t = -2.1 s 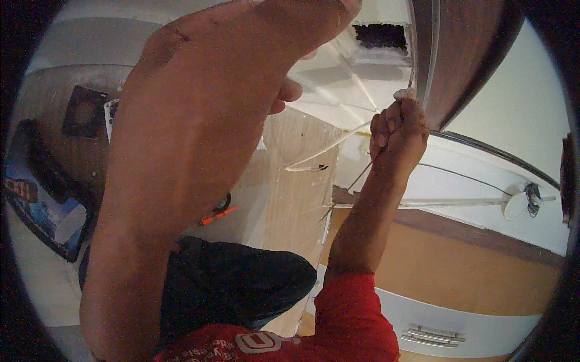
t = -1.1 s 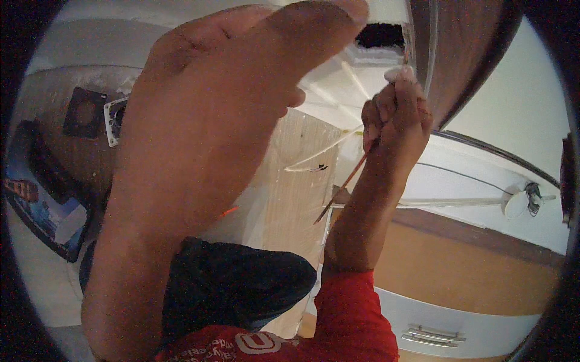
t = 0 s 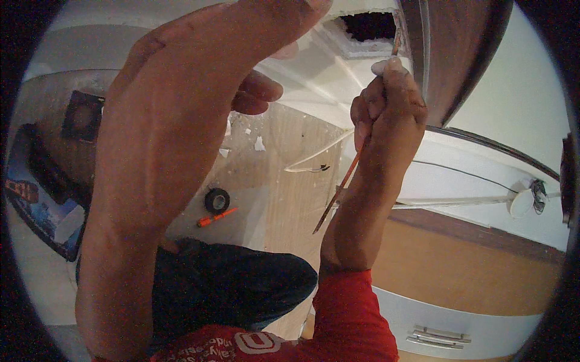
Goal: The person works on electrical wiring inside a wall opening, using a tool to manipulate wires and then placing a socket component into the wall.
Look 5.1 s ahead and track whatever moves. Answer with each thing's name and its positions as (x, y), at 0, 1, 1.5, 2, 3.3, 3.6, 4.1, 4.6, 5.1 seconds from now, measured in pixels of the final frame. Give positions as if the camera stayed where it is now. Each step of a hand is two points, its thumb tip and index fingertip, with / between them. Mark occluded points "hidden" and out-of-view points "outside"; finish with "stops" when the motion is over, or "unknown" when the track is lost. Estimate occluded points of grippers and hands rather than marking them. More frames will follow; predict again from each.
orange hacksaw blade: (353, 166) (297, 160) (288, 168) (280, 165) (189, 206) stops
left hand: (283, 54)/(311, 22) (262, 37)/(272, 10) (251, 34)/(250, 3) (234, 25)/outside (252, 52)/(230, 39) (253, 48)/(238, 39) (233, 47)/(224, 44) (244, 53)/(231, 44) (231, 34)/(227, 37)
right hand: (392, 68)/(375, 72) (391, 73)/(380, 60) (394, 55)/(379, 43) (385, 44)/(365, 25) (241, 104)/(259, 86) (303, 62)/(338, 37) (271, 131)/(274, 131) (261, 82)/(280, 45) (313, 90)/(322, 78)

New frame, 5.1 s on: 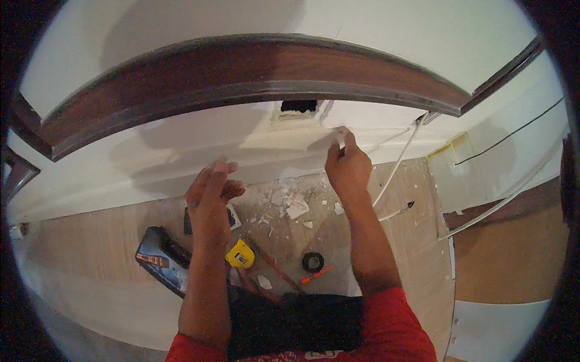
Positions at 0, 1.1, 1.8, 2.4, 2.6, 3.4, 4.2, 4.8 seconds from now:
black socket with white frame: (232, 217) (232, 217) (232, 217) (232, 217) (232, 217) (287, 200) (294, 187) (302, 115)
left hand: (218, 167)/(226, 164) (213, 167)/(222, 163) (204, 165)/(214, 159) (186, 159)/(197, 149) (173, 158)/(184, 152) (255, 175)/(245, 164) (291, 198)/(281, 168) (250, 169)/(245, 159)
right hand: (327, 150)/(329, 135) (299, 135)/(306, 129) (296, 128)/(296, 122) (302, 198)/(306, 195) (277, 239)/(286, 237) (294, 202)/(282, 190) (291, 216)/(293, 176) (277, 126)/(327, 111)

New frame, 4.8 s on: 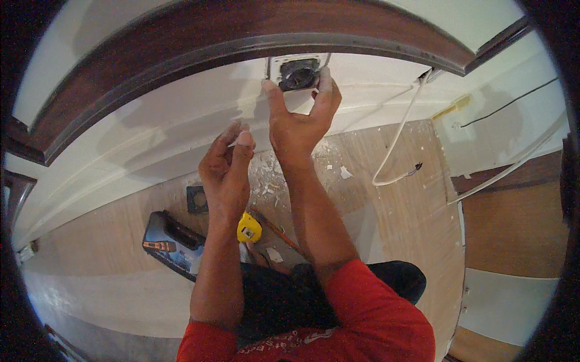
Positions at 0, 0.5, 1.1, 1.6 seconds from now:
left hand: (246, 136)/(241, 127) (247, 139)/(239, 127) (255, 144)/(245, 130) (258, 146)/(248, 130)
right hand: (272, 89)/(325, 69) (274, 83)/(315, 67) (275, 80)/(311, 59) (274, 79)/(300, 56)

